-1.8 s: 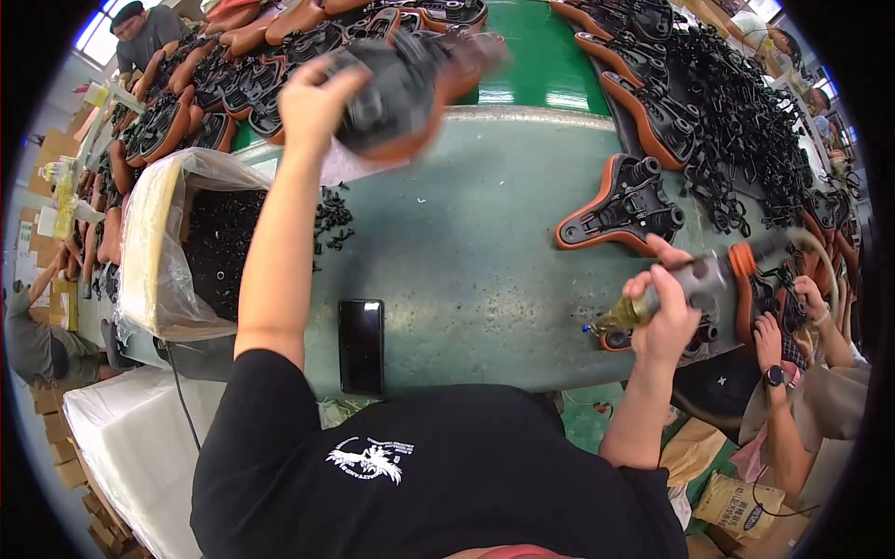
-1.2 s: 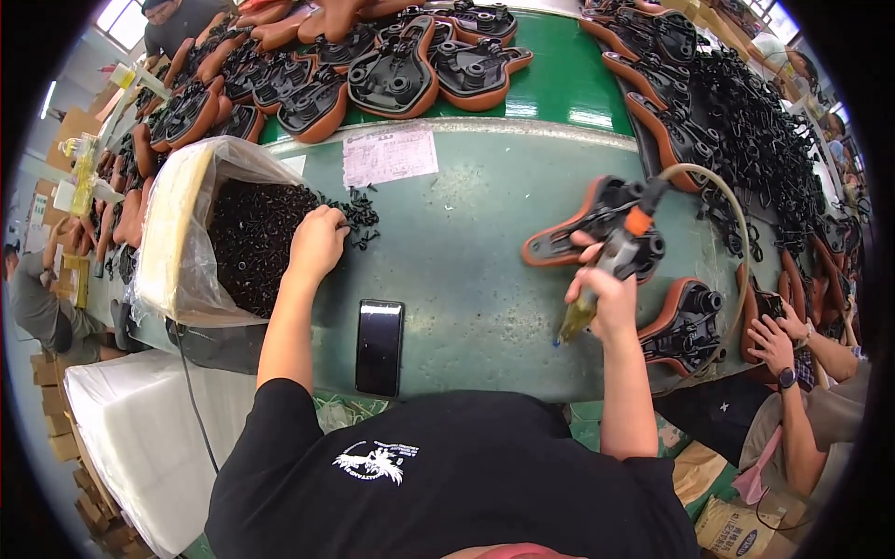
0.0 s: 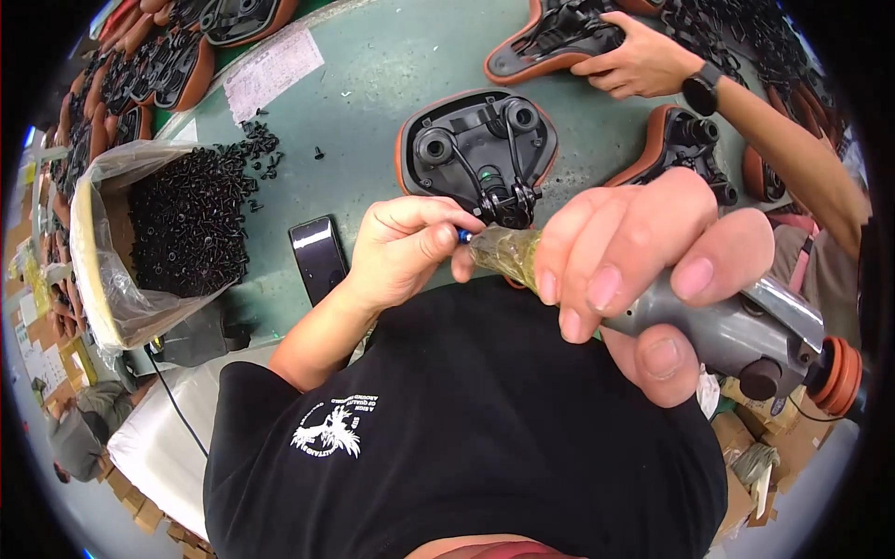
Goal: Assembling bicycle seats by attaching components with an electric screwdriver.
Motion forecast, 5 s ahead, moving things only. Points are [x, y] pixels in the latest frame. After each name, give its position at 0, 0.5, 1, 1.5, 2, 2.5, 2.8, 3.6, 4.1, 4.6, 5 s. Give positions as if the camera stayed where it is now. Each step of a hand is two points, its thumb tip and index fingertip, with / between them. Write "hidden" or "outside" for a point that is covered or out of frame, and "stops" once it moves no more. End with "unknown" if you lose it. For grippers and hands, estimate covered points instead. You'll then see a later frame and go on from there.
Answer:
gray and orange power screwdriver: [685, 307] [652, 236] [513, 198] [474, 121] [638, 233] [721, 335] [744, 334] [633, 205] [668, 216] [719, 189] [607, 73]
brown and black bicycle seat: [478, 161] [484, 173] [482, 177] [480, 177] [489, 172] [489, 172] [489, 172] [487, 212] [479, 214] outside [134, 51]
left hand: [439, 233]/[469, 226] [457, 183]/[425, 119] [452, 162]/[417, 124] [460, 164]/[428, 136] [328, 153]/[322, 140] [496, 238]/[520, 214] [507, 236]/[531, 217] [501, 177]/[513, 147] [483, 182]/[502, 147] [149, 3]/[148, 8] [415, 297]/[444, 216]
right hand: [640, 357]/[696, 287] [584, 213]/[616, 145] [456, 182]/[458, 130] [399, 142]/[405, 121] [616, 232]/[658, 166] [716, 390]/[772, 359] [708, 368]/[771, 332] [535, 166]/[543, 131] [566, 196]/[589, 145] [662, 167]/[682, 122] [561, 69]/[566, 55]

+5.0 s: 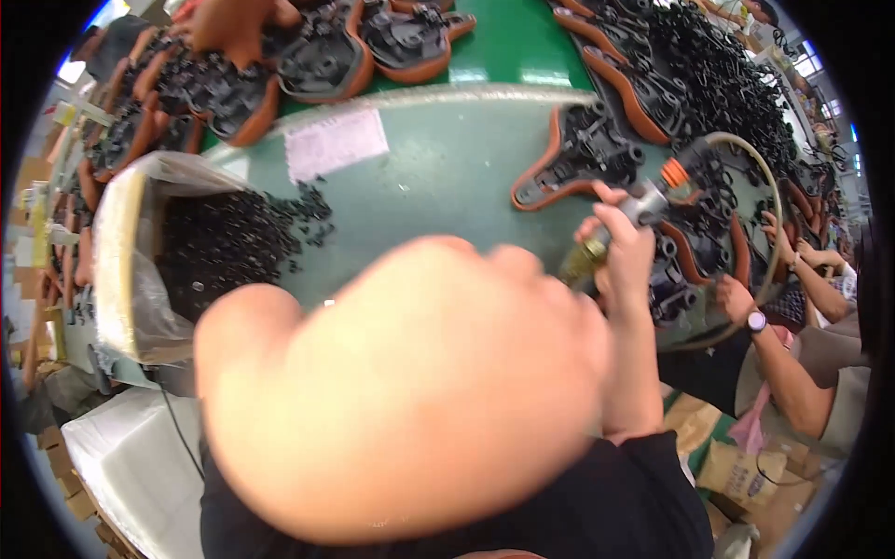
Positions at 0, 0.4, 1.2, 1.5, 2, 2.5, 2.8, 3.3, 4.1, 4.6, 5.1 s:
gray and orange power screwdriver: [632, 214] [601, 183] [664, 327] [697, 371] [678, 372] [634, 317] [580, 293] [542, 271] [698, 390] [713, 388] [700, 353]
brown and black bicycle seat: [582, 157] [573, 150] [516, 275] [516, 275] [516, 275] [511, 277] [514, 279] [510, 289] [522, 269] [522, 269] [514, 289]
left hand: [502, 378]/[538, 323] [592, 407]/[595, 384] [337, 167]/[324, 167] [446, 251]/[452, 230] [489, 336]/[510, 325] [490, 264]/[472, 237] [491, 265]/[478, 240] [495, 268]/[477, 235] [525, 321]/[546, 309] [534, 337]/[552, 323] [526, 267]/[556, 218]
right hand: [598, 207]/[604, 194] [573, 180]/[577, 176] [617, 346]/[624, 318] [694, 405]/[728, 339] [652, 398]/[681, 352] [586, 312]/[607, 268] [504, 277]/[513, 242] [469, 262]/[464, 240] [703, 430]/[740, 390] [690, 412]/[724, 380] [662, 352]/[697, 311]

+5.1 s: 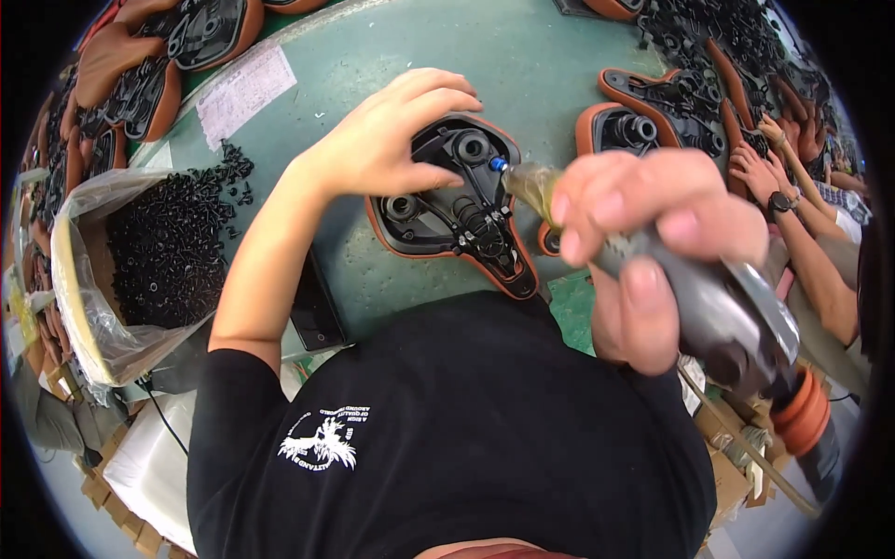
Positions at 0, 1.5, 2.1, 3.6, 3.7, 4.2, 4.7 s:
gray and orange power screwdriver: [692, 296] [620, 130] [513, 149] [666, 354] [665, 364] [581, 262] [493, 254]
brown and black bicycle seat: hidden [561, 27] [451, 78] [460, 190] stops
left hand: [456, 171]/[479, 106] [224, 119]/[217, 111] [240, 187]/[230, 191] [437, 271]/[460, 254] [431, 233]/[467, 243] [429, 174]/[412, 132] [435, 174]/[412, 134]
right hand: [632, 286]/[684, 226] [573, 125]/[583, 107] [482, 180]/[478, 159] [630, 387]/[686, 313] [613, 418]/[676, 354] [479, 220]/[505, 166] [419, 218]/[433, 198]

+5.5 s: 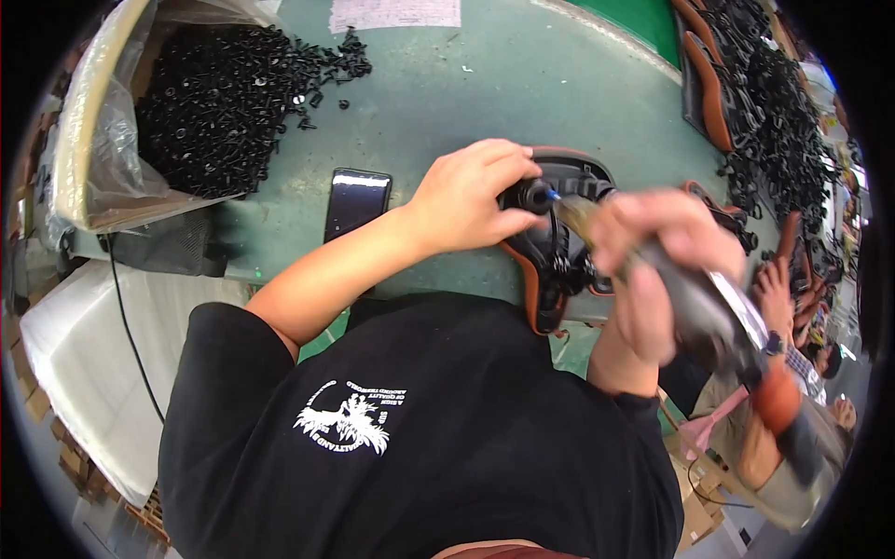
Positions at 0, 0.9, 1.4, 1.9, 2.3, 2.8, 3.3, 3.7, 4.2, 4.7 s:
gray and orange power screwdriver: [692, 307] [728, 409] [743, 407] [741, 350] [715, 297] [752, 350] [698, 180] [623, 180] [721, 354] [732, 398]
brown and black bicycle seat: [557, 224] [583, 225] [583, 225] [551, 232] [551, 238] [544, 197] hidden hidden hidden hidden
brown and black bicycle seat: hidden [679, 144] [679, 144] [679, 144] [679, 144] [679, 144] [679, 144] [601, 133] [564, 203] [564, 203]
left hand: [529, 211]/[532, 170] [541, 210]/[554, 205] [597, 293]/[608, 285] [565, 212]/[607, 193] [570, 213]/[587, 193] [543, 157]/[567, 131] [373, 47]/[370, 31] [348, 82]/[344, 67] [430, 104]/[432, 100] [546, 261]/[567, 257]
right hand: [638, 278]/[678, 234] [713, 426]/[750, 422] [721, 418]/[763, 400] [713, 303]/[746, 293] [662, 234]/[691, 233] [726, 308]/[759, 289] [675, 153]/[683, 156] [585, 189]/[593, 176] [686, 347]/[716, 315] [702, 407]/[745, 386]

